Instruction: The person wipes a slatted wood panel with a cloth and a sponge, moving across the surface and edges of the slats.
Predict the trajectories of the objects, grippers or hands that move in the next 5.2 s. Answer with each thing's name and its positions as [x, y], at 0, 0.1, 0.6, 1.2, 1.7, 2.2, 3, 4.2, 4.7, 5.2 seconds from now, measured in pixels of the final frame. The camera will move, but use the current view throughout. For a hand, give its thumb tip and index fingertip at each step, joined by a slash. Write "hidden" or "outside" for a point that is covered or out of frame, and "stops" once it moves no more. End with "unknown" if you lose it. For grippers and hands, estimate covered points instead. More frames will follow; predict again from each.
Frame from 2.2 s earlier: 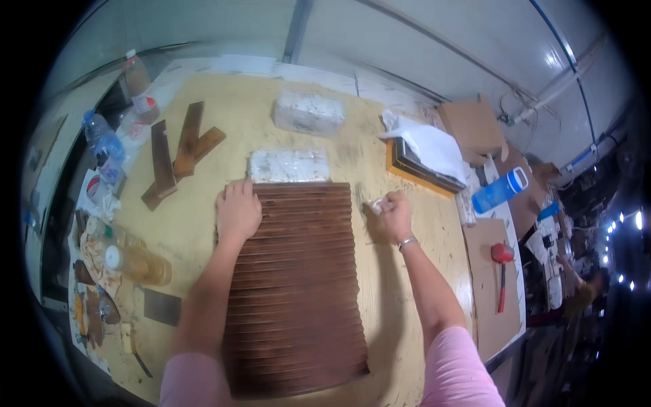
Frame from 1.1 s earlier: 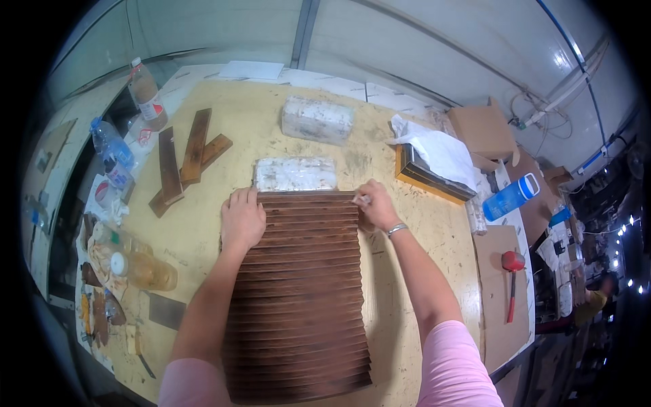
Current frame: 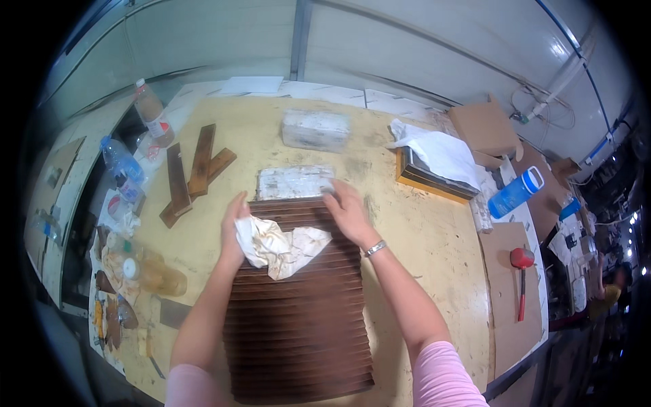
dark slatted wood panel: [298, 295] [298, 295] [298, 295] [298, 295] [298, 295] [298, 295] [298, 295] [300, 349] [321, 370] [307, 363]
stained white cloth: [280, 246] [298, 252] [284, 208] [247, 218] [287, 221] [301, 218] [229, 230] [189, 238] stops
left hand: [254, 213]/[247, 195] [289, 237]/[290, 216] [272, 210]/[278, 199] [245, 225]/[254, 210] [292, 232]/[300, 215] [304, 229]/[312, 214] [228, 235]/[235, 219] [265, 244]/[251, 243] [246, 336]/[231, 334] [293, 405]/[303, 406]
right hand: [323, 198]/[330, 181] [332, 212]/[346, 190] stops

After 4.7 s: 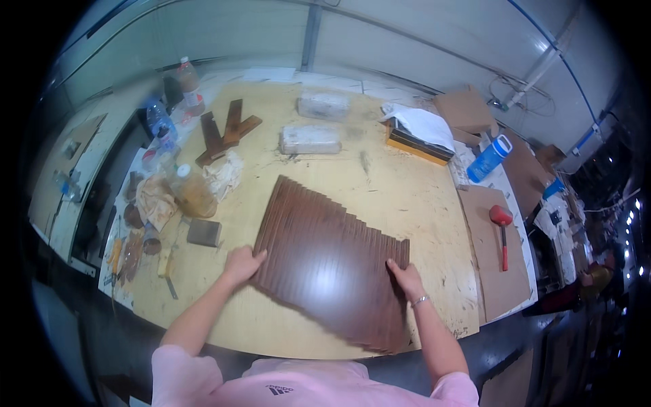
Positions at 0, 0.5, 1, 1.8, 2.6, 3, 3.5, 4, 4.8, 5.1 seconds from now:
dark slatted wood panel: [331, 267] [316, 264] [311, 237] [314, 239] [313, 226] stops
left hand: [265, 252]/[251, 257] [300, 325]/[309, 332] [333, 306]/[348, 315] [282, 187]/[263, 167] [265, 179]/[255, 172] [268, 232]/[255, 207] [274, 210]/[264, 192] [250, 278]/[244, 256] [277, 253]/[263, 221] [279, 231]/[265, 207]
right hand: [389, 261]/[398, 269] [334, 212]/[350, 199] [292, 190]/[298, 166] [357, 172]/[363, 162] [365, 166]/[371, 164] [362, 213]/[367, 202] [361, 198]/[366, 192] [373, 256]/[378, 242] [366, 249]/[382, 228] [361, 232]/[374, 214]

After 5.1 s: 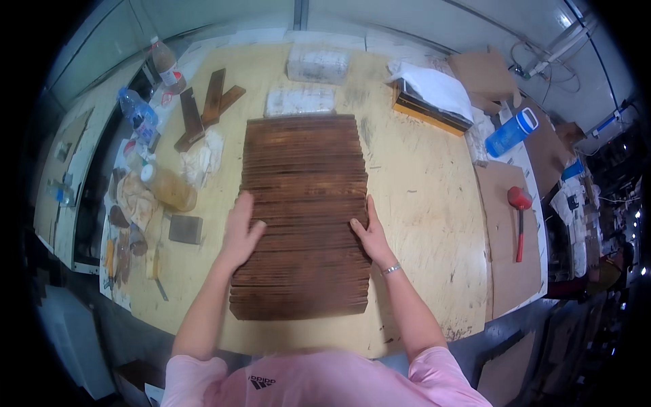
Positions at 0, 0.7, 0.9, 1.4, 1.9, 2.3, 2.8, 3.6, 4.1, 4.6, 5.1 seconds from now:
gray sanding sponge: [185, 229] [185, 229] [185, 229] [185, 229] [185, 229] [185, 229] [185, 229] [264, 234] [372, 223] [374, 235] [353, 151]
left hand: [261, 222]/[244, 195] [243, 174]/[251, 168] [247, 175]/[251, 167] [229, 285]/[232, 266] [240, 279]/[237, 261] [244, 278]/[238, 258] [256, 282]/[246, 262] [253, 258]/[254, 230] [357, 246]/[376, 229] [355, 225]/[375, 216] [341, 165]/[344, 143]
right hand: [355, 218]/[372, 195] [359, 179]/[364, 166] [356, 178]/[362, 164] [355, 311]/[377, 259] [347, 301]/[372, 258] [368, 258]/[368, 253] [388, 251]/[384, 254] [345, 307]/[377, 272] [338, 307]/[368, 272] [337, 312]/[368, 277] [336, 315]/[368, 278]

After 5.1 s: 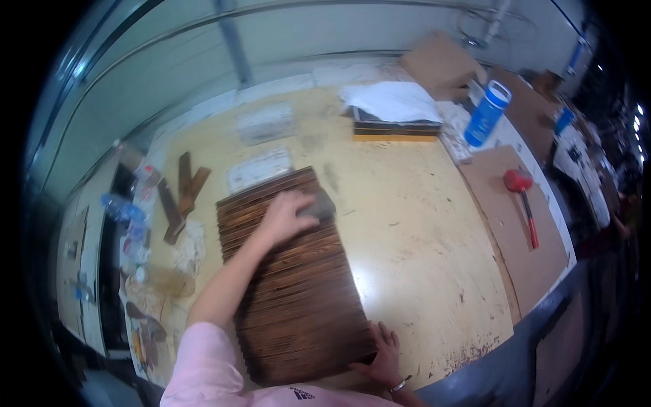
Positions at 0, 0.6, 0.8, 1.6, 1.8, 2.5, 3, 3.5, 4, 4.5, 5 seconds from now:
gray sanding sponge: [317, 207] [210, 345] stops
small pale yellow scraper: [173, 348] [173, 348] [176, 345] [183, 356] [182, 361] [150, 340] [156, 348] [157, 350] [157, 351] [154, 354] [148, 354]
left hand: [311, 223]/[309, 200] [188, 346]/[181, 340] [179, 350]/[170, 346] [188, 361]/[185, 352] [184, 364]/[182, 356] [154, 347]/[151, 343] [162, 355]/[158, 351] [157, 358]/[156, 355] [157, 355]/[154, 351] [157, 358]/[151, 354] [155, 356]/[148, 353]
right hand: [349, 365]/[372, 323] [366, 355]/[388, 315] [372, 349]/[391, 311] [372, 342]/[386, 306] [375, 340]/[389, 304] [383, 346]/[388, 306] [388, 348]/[391, 308] [383, 350]/[391, 310] [380, 351]/[391, 308] [376, 351]/[387, 311] [384, 347]/[393, 307]

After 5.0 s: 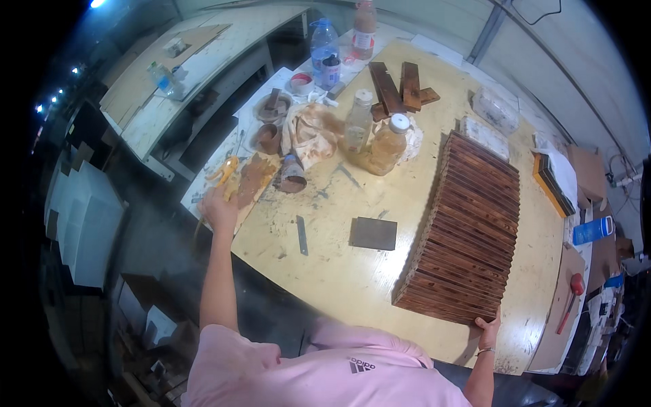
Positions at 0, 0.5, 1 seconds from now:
small pale yellow scraper: [230, 190] [235, 202] [235, 203]
left hand: [235, 198]/[228, 189] [232, 204]/[227, 201] [233, 211]/[228, 205]

